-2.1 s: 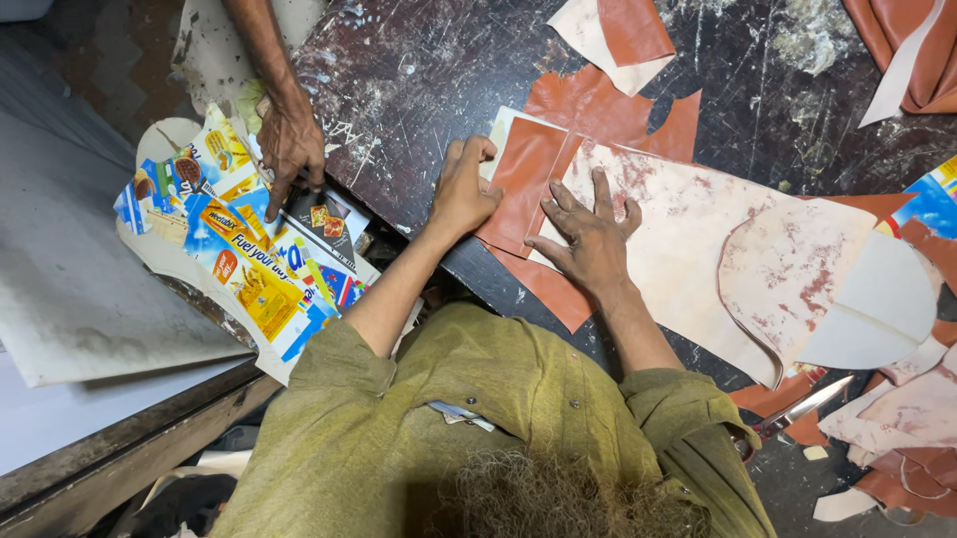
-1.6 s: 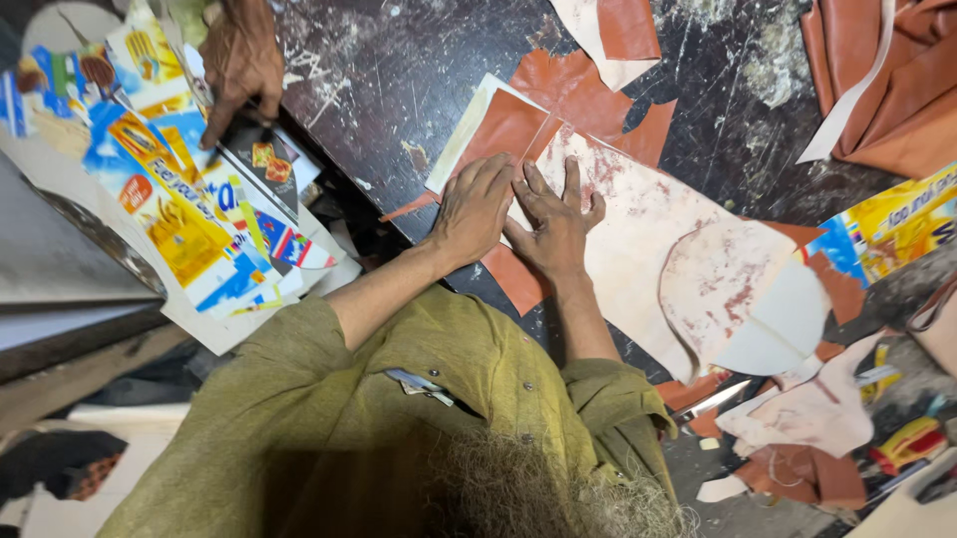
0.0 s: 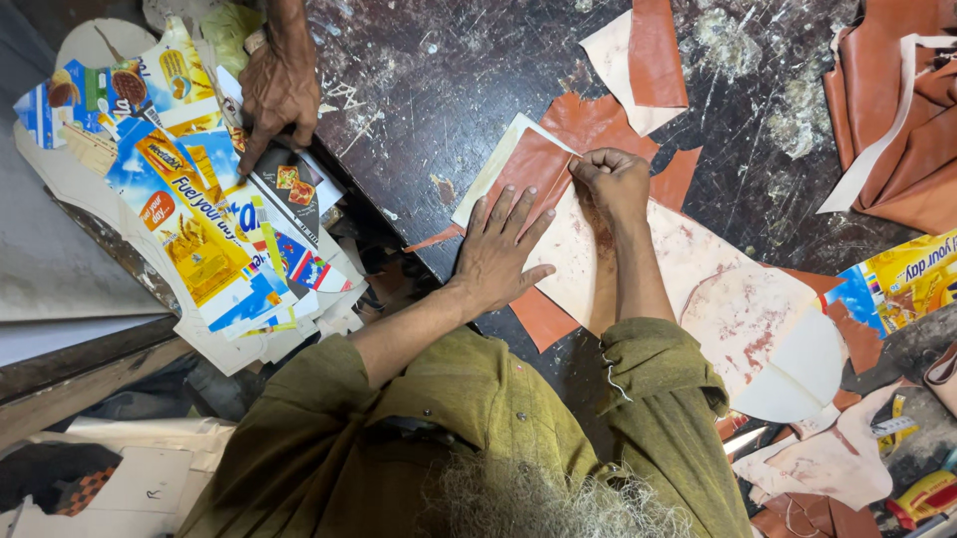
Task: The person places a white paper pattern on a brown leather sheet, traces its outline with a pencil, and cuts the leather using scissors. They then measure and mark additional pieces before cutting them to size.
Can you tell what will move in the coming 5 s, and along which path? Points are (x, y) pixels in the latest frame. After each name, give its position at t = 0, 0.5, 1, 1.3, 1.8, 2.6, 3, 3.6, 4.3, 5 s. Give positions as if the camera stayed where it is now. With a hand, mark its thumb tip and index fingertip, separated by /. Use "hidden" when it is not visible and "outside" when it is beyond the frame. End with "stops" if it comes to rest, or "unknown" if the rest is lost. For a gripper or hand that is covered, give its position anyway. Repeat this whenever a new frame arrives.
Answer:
yellow and white measuring tape: (894, 426) (894, 426) (894, 426) (894, 426) (894, 426) outside outside (727, 295) (659, 282) (708, 311)
left hand: (549, 270)/(549, 210) (518, 266)/(524, 206) (518, 254)/(518, 194) (516, 248)/(516, 187) (519, 244)/(524, 184) (517, 247)/(516, 189) (519, 246)/(524, 193) (527, 247)/(532, 197) (538, 257)/(539, 204) (541, 281)/(539, 222)
right hand: (572, 158)/(574, 163) (550, 170)/(563, 138) (729, 394)/(729, 393) (837, 537)/(847, 532) (890, 461)/(892, 459) unknown

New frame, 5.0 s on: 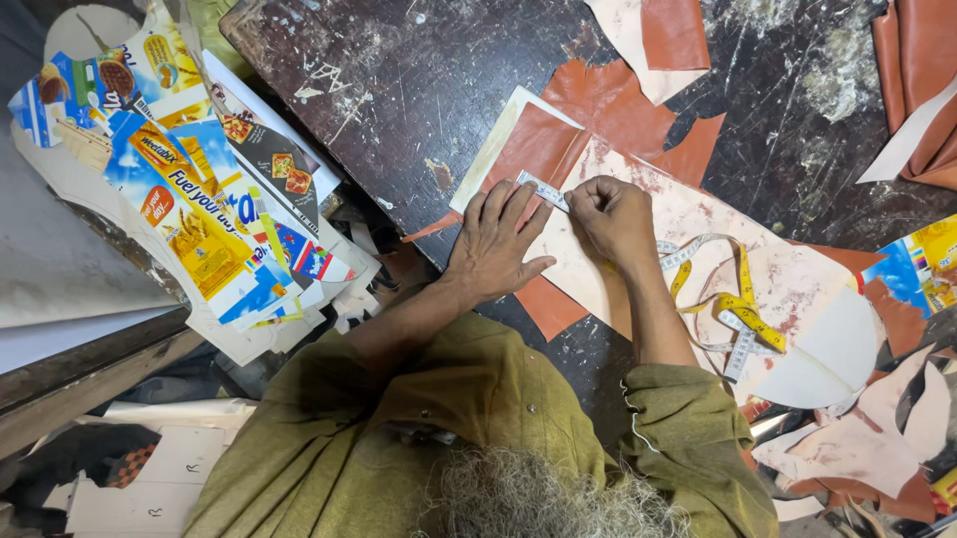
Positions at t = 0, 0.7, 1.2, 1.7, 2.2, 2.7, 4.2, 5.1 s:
left hand: (549, 264)/(546, 202) (552, 266)/(541, 199) (552, 266)/(541, 198) (551, 267)/(543, 201) (551, 266)/(545, 202) (539, 265)/(538, 206) (510, 185)/(506, 162) (511, 207)/(511, 183)
right hand: (572, 197)/(576, 206) (568, 201)/(574, 204) (568, 203)/(573, 206) (570, 204)/(575, 209) (571, 204)/(576, 206) (551, 219)/(535, 189) (543, 213)/(522, 187) (599, 238)/(598, 216)

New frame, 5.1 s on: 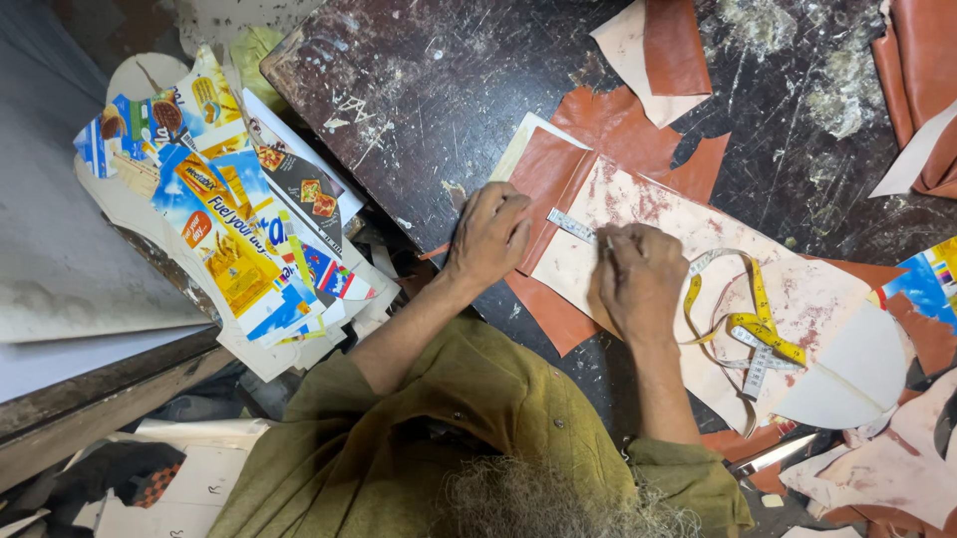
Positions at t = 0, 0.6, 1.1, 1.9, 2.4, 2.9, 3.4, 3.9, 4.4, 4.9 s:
left hand: (525, 226)/(524, 204) (535, 226)/(533, 220) (520, 221)/(522, 215) (536, 245)/(538, 232) (536, 251)/(539, 237) (536, 253)/(535, 248) (547, 252)/(542, 247) (529, 267)/(541, 249) (521, 274)/(536, 256) (518, 274)/(526, 266)
right hand: (611, 255)/(610, 234) (645, 263)/(651, 246) (570, 230)/(572, 217) (570, 218)/(567, 205) (573, 219)/(570, 205) (571, 220)/(576, 213) (565, 210)/(574, 196) (552, 237)/(575, 186) (542, 244)/(580, 185) (542, 246)/(580, 185)

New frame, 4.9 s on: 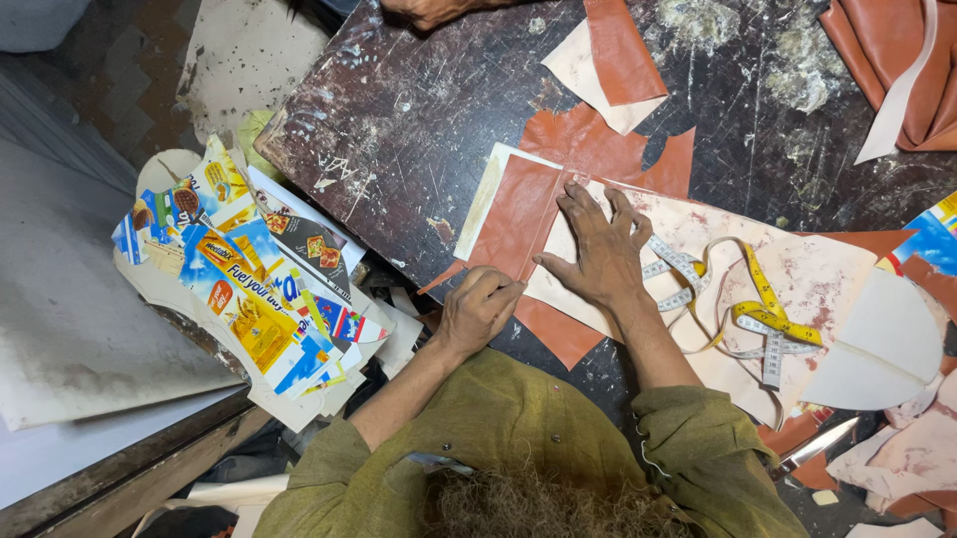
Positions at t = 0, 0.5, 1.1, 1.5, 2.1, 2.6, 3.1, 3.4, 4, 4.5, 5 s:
left hand: (516, 295)/(523, 286) (514, 293)/(523, 280) (512, 288)/(515, 279) (507, 288)/(519, 283) (508, 277)/(511, 261) (522, 289)/(519, 281) (519, 295)/(524, 286) (516, 297)/(529, 286) (514, 297)/(530, 284) (517, 282)/(507, 266) (506, 259)/(496, 252)

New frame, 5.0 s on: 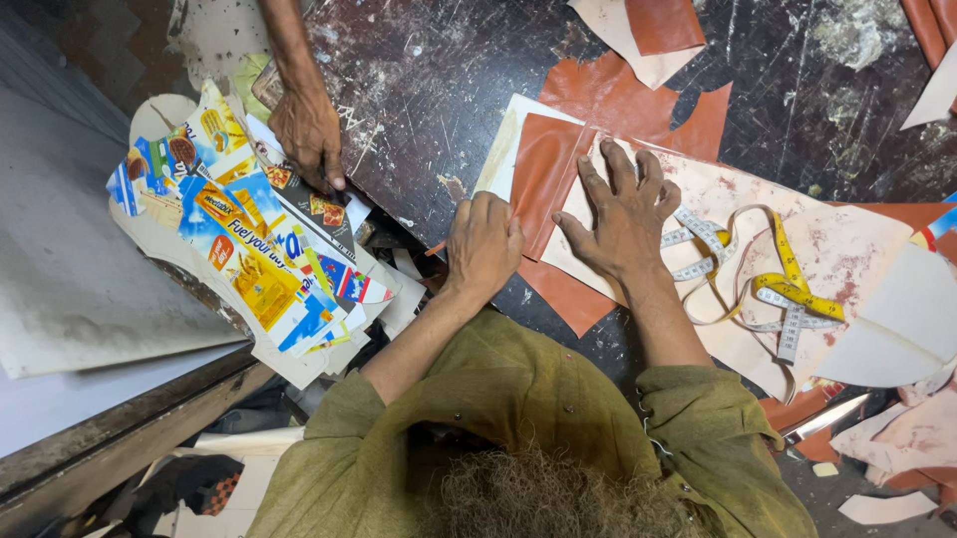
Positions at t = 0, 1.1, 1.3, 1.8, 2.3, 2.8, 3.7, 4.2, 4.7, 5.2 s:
small rectangular brown leather piece: (546, 179) (601, 196) (609, 194) (618, 196) (612, 200) (604, 205) (596, 206) (598, 203) (593, 201) (545, 182)
left hand: (517, 221)/(507, 214) (541, 272)/(557, 225) (544, 247)/(565, 221) (556, 234)/(570, 193) (567, 225)/(563, 208) (560, 224)/(579, 183) (552, 226)/(581, 162) (549, 234)/(580, 161) (547, 232)/(581, 155) (550, 180)/(549, 171)
right hand: (557, 223)/(583, 164) (600, 193)/(620, 215) (616, 190)/(624, 187) (646, 201)/(678, 173) (635, 197)/(666, 185) (630, 193)/(655, 170) (624, 203)/(637, 182) (623, 202)/(637, 180) (616, 189)/(636, 158) (560, 231)/(570, 201)

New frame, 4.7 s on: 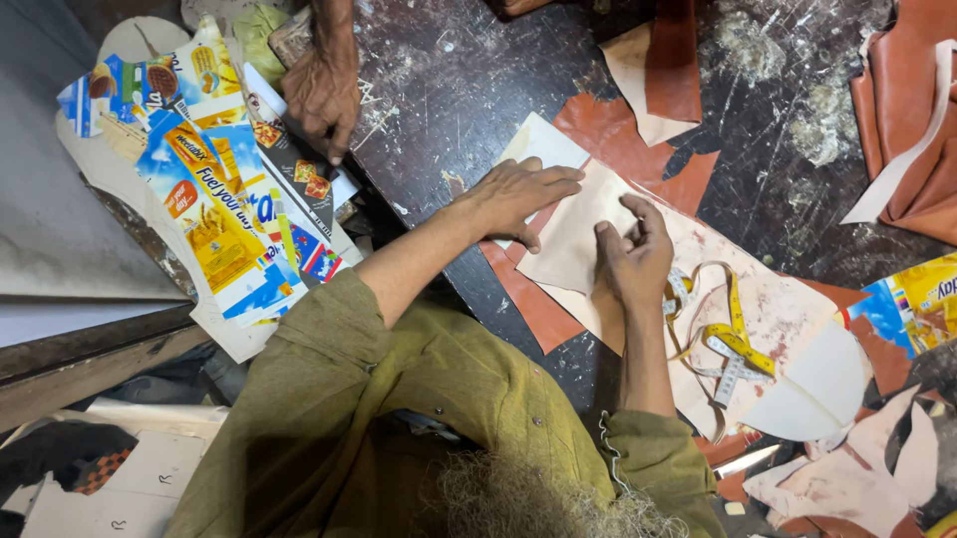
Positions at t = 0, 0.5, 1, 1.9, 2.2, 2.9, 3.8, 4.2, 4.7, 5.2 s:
small rectangular brown leather piece: (579, 229) (540, 201) (541, 201) (566, 243) (564, 232) (562, 243) stops
left hand: (530, 249)/(576, 184) (544, 201)/(544, 192) (540, 224)/(543, 201) (553, 230)/(578, 186) (568, 301)/(593, 261) (540, 223)/(532, 216) (536, 221)/(524, 220) (501, 238)/(499, 233) (501, 254)/(495, 247) (500, 253)/(493, 249)
right hand: (601, 223)/(623, 198) (544, 250)/(560, 224) (541, 252)/(562, 216) (678, 283)/(686, 288) (634, 262)/(632, 262) (587, 258)/(588, 269) (594, 275)/(604, 281) (578, 308)/(586, 314) (561, 307)/(568, 312) (560, 306)/(568, 312)

